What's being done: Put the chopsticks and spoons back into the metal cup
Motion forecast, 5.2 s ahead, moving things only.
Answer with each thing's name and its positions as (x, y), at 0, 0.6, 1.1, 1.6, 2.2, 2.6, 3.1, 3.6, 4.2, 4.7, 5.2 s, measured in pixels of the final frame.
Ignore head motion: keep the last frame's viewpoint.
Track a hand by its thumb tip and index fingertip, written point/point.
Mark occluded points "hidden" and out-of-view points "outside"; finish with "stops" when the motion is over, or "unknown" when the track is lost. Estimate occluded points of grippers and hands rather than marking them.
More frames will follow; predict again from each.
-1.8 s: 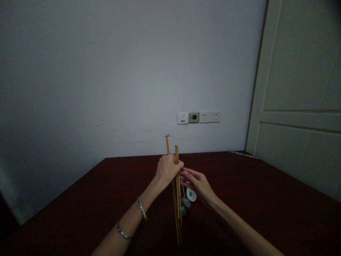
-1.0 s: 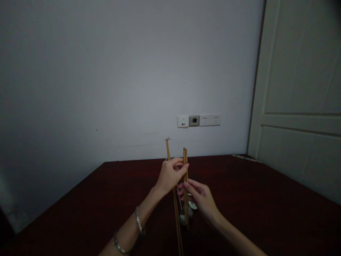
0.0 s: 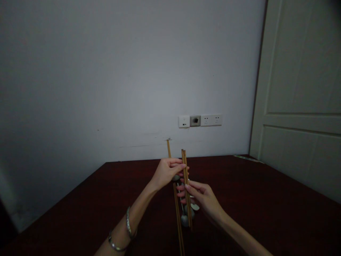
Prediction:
pair of light wooden chopsticks: (187, 189) (187, 189) (187, 190) (185, 192) (182, 192) (180, 193) (177, 190) (176, 141) (173, 151) (172, 154) (171, 155)
left hand: (187, 165)/(188, 167) (187, 165)/(188, 168) (186, 163)/(182, 152) (185, 162)/(182, 153) (182, 161)/(179, 152) (181, 161)/(179, 152) (179, 160)/(176, 150) (154, 157)/(154, 157) (152, 168)/(152, 169) stops
right hand: (187, 186)/(179, 182) (187, 185)/(179, 181) (186, 185)/(179, 184) (185, 188)/(178, 186) (181, 181)/(180, 178) (178, 179)/(177, 179) (176, 177)/(175, 179) (175, 133)/(176, 134) (171, 145)/(172, 146) (170, 152)/(171, 153) (170, 153)/(171, 153)

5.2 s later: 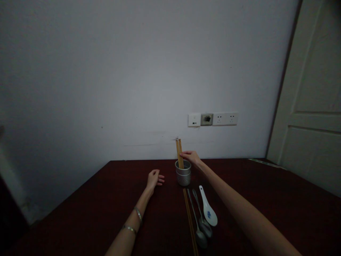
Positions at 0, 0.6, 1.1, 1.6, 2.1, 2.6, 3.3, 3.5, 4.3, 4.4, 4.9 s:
pair of brown wooden chopsticks: (190, 220) (190, 220) (190, 220) (190, 220) (190, 220) (190, 220) (190, 220) (189, 220) (185, 217) (185, 210) (198, 203)
left hand: (159, 170)/(160, 171) (159, 170)/(160, 171) (160, 171)/(161, 171) (160, 172)/(161, 172) (161, 174)/(163, 176) (166, 177)/(166, 181) (190, 200)/(185, 203) unknown
right hand: (180, 154)/(181, 154) (180, 157)/(181, 156) (180, 158)/(180, 157) (191, 160)/(191, 158) (223, 192)/(219, 185) (223, 192)/(219, 186) (223, 193)/(219, 186) (223, 192)/(218, 186) (223, 193)/(219, 186) (224, 192)/(219, 185) (210, 204)/(202, 188)

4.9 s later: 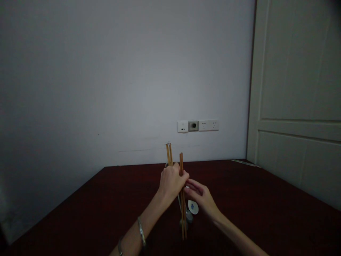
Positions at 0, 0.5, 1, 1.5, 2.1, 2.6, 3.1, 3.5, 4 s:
pair of brown wooden chopsticks: (183, 196) (187, 197) (188, 196) (187, 198) (187, 197) (188, 194) stops
left hand: (183, 171)/(180, 172) (187, 172)/(184, 173) (190, 170)/(189, 172) stops
right hand: (186, 189)/(182, 180) (186, 188)/(180, 185) (188, 187)/(182, 184) (187, 189)/(180, 186) (187, 188)/(180, 185) (188, 189)/(182, 184) stops

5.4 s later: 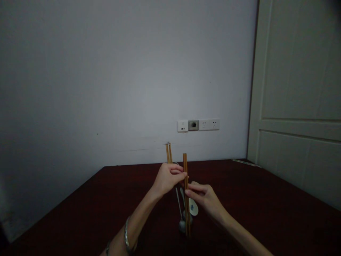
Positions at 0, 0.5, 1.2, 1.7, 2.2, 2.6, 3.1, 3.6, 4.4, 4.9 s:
pair of brown wooden chopsticks: (187, 196) (182, 193) (184, 194) (184, 195) (178, 192) (177, 188) (173, 154) (173, 148) (172, 158) (172, 158)
left hand: (190, 174)/(186, 175) (184, 171)/(182, 171) (186, 175)/(185, 176) (186, 176)/(185, 177) (182, 174)/(182, 175) (180, 172)/(180, 173) (156, 163)/(158, 165) (149, 173)/(151, 176) stops
right hand: (186, 192)/(181, 191) (192, 157)/(187, 150) (184, 155)/(182, 156) (184, 156)/(181, 156) (179, 161)/(178, 158) (177, 160)/(177, 159) (175, 134)/(177, 133) (174, 130)/(175, 129) (170, 146)/(172, 145) (171, 147)/(172, 146)

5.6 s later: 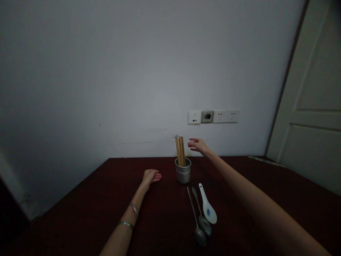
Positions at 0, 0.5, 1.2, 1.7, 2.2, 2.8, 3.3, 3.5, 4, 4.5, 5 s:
long-handled round metal spoon: (194, 213) (194, 213) (194, 213) (194, 213) (196, 214) (195, 213) (194, 204) (193, 182) (194, 169) (196, 174) (198, 177)
left hand: (158, 171)/(159, 172) (159, 171)/(160, 172) (160, 171)/(161, 174) (181, 203)/(185, 200) (192, 211)/(194, 211) (192, 211)/(192, 212) (189, 200)/(193, 199) (190, 186)/(194, 183) (197, 170)/(196, 167) (199, 175)/(198, 173) (202, 180)/(201, 178)
right hand: (189, 145)/(189, 140) (220, 184)/(216, 175) (226, 195)/(222, 188) (226, 194)/(223, 188) (226, 195)/(222, 188) (227, 195)/(222, 188) (226, 195)/(222, 188) (226, 195)/(222, 189) (226, 195)/(222, 188) (227, 192)/(222, 186) (207, 151)/(204, 150)

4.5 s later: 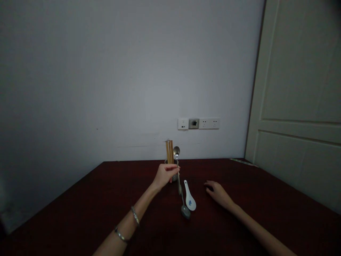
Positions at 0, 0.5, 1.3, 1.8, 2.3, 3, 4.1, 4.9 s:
long-handled round metal spoon: (178, 169) (180, 171) (179, 151) (170, 148) (168, 159) stops
left hand: (180, 169)/(180, 169) (183, 173)/(183, 172) (160, 164)/(163, 167) (155, 168)/(157, 172) (156, 169)/(158, 173) (156, 169)/(159, 174) (160, 171)/(161, 176) (167, 179)/(166, 183)
right hand: (207, 187)/(204, 183) (186, 149)/(184, 149) (180, 132)/(179, 135) (171, 132)/(170, 134) (168, 146)/(168, 148) (167, 149)/(167, 150) (197, 181)/(194, 178) (201, 190)/(197, 185)

